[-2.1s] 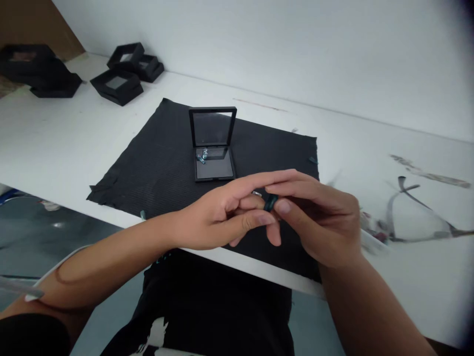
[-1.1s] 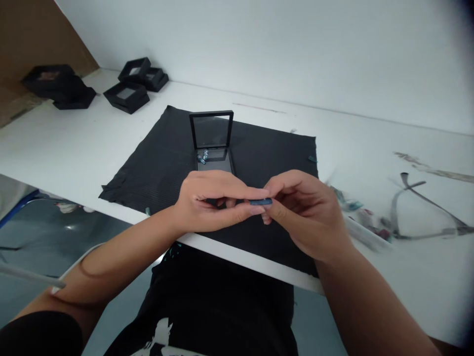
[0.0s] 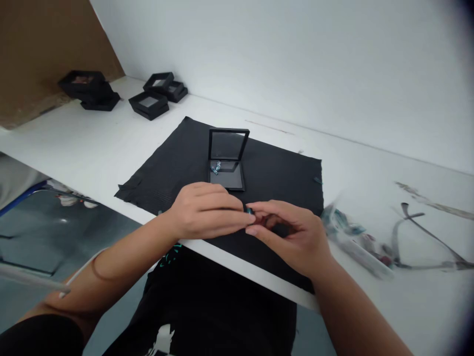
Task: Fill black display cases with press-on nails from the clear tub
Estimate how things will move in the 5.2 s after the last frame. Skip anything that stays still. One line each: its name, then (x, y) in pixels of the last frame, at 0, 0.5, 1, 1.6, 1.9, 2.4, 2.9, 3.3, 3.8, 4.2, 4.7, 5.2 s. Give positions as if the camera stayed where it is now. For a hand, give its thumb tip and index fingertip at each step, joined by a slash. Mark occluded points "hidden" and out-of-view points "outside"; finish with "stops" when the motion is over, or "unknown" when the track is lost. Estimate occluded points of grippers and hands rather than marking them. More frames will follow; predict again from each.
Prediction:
teal-blue glossy press-on nail: (250, 212) (231, 173) (223, 167) (226, 169) (225, 168) hidden hidden hidden hidden (228, 164) (222, 164) (222, 164)
left hand: (245, 223)/(248, 215) (208, 193)/(216, 171) (212, 193)/(219, 171) (207, 188)/(217, 163) (208, 187)/(217, 165) (216, 181)/(224, 168) (219, 186)/(224, 163) (217, 183)/(224, 159) (221, 186)/(226, 164) (216, 184)/(218, 159) (211, 179)/(212, 161) (215, 186)/(214, 164)
right hand: (247, 224)/(245, 209) (229, 179)/(231, 172) (224, 173)/(225, 166) (230, 173)/(229, 168) (227, 173)/(228, 169) (230, 173)/(226, 170) (227, 174)/(224, 166) (226, 169)/(225, 168) (231, 167)/(233, 170) (233, 164)/(232, 170) (232, 170)/(227, 170) (226, 167)/(228, 171)

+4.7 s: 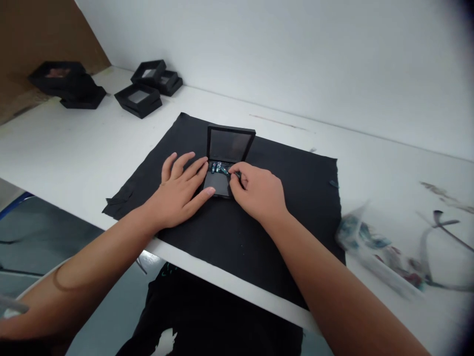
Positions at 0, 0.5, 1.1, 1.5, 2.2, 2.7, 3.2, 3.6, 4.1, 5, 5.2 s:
magenta and blue press-on nail: hidden hidden hidden hidden hidden hidden hidden (461, 240) (441, 349) (244, 210) (242, 204)
left hand: (212, 189)/(212, 165) (216, 197)/(215, 169) (204, 182)/(214, 168) (205, 185)/(213, 167) (247, 258)/(275, 202) (378, 305)/(401, 273) (352, 288)/(380, 275) (382, 291)/(440, 307) outside/(423, 312) (243, 216)/(250, 205) (238, 205)/(240, 200)
right hand: (235, 176)/(229, 174) (229, 172)/(231, 175) (236, 165)/(231, 167) (230, 169)/(228, 163) outside/(466, 257) (374, 247)/(360, 246) (382, 241)/(374, 238) (449, 252)/(443, 238) unknown

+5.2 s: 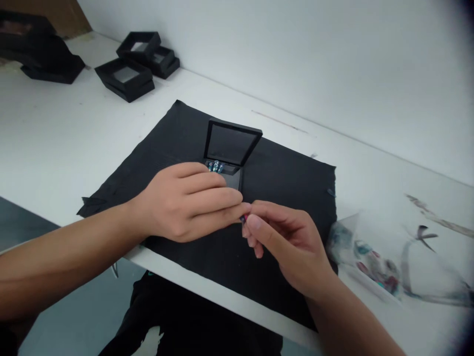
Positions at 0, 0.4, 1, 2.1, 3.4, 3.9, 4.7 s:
magenta and blue press-on nail: (244, 218) (240, 219) (242, 223) (251, 200) (231, 172) (227, 169) (233, 172)
left hand: (239, 219)/(241, 213) (243, 228)/(235, 210) (235, 224)/(235, 215) (226, 203)/(243, 184) (201, 156)/(203, 163) (214, 161)/(212, 174) (271, 230)/(276, 251)
right hand: (242, 219)/(232, 226) (232, 226)/(232, 230) (240, 223)/(236, 246) (243, 210)/(241, 191) (235, 176)/(231, 167) (234, 168)/(231, 166) (449, 276)/(433, 266)

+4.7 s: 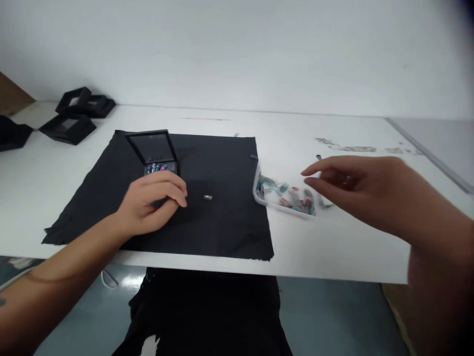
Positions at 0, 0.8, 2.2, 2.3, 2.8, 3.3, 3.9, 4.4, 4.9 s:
grey-blue press-on nail: hidden hidden hidden hidden hidden hidden (292, 170) (235, 180) (195, 202)
left hand: (179, 194)/(183, 205) (186, 191)/(196, 189) (188, 203)/(202, 213) (187, 204)/(204, 215) (191, 207)/(208, 217) (195, 210)/(209, 216) (197, 210)/(212, 214) (184, 209)/(206, 197) (200, 214)/(202, 195)
right hand: (305, 181)/(302, 179) (292, 179)/(286, 181) (291, 187)/(292, 182) (294, 190)/(290, 186) (285, 186)/(282, 187) (276, 189)/(279, 192) (290, 165)/(297, 174) (237, 174)/(231, 189) (191, 202)/(197, 215)

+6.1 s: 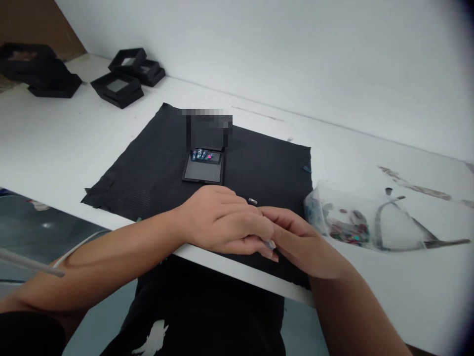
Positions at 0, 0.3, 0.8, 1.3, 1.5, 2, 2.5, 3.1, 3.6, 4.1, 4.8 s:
grey-blue press-on nail: (271, 244) (266, 246) (272, 240) (261, 215) (260, 215) (255, 220) (258, 221) (236, 170) (216, 161) stops
left hand: (272, 241)/(263, 231) (262, 241)/(257, 234) (263, 226)/(271, 230) (261, 227)/(258, 216) (259, 228)/(260, 212) (261, 223)/(256, 208) (266, 229)/(255, 210) (184, 143)/(189, 145) (181, 152)/(186, 149) (193, 155)/(191, 157) (193, 159)/(191, 161)
right hand: (257, 220)/(261, 242) (266, 208)/(262, 229) (264, 204)/(258, 216) (253, 227)/(254, 209) (246, 230)/(252, 208) (246, 223)/(249, 201) (248, 223)/(248, 204) (229, 180)/(229, 163) (214, 167)/(216, 156) (213, 166)/(213, 159) (220, 159)/(220, 167)

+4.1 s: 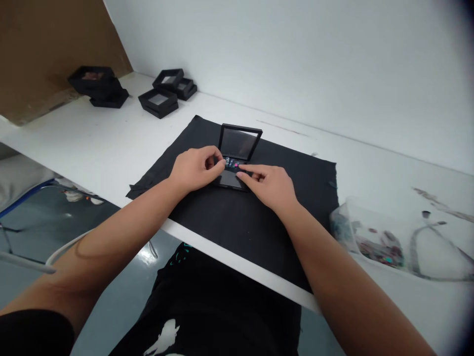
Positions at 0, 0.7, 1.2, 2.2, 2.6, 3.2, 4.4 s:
right hand: (240, 174)/(239, 167) (248, 167)/(246, 176) (248, 164)/(253, 180) (252, 168)/(245, 170) (246, 170)/(241, 168) (247, 166)/(239, 163) (251, 165)/(243, 161)

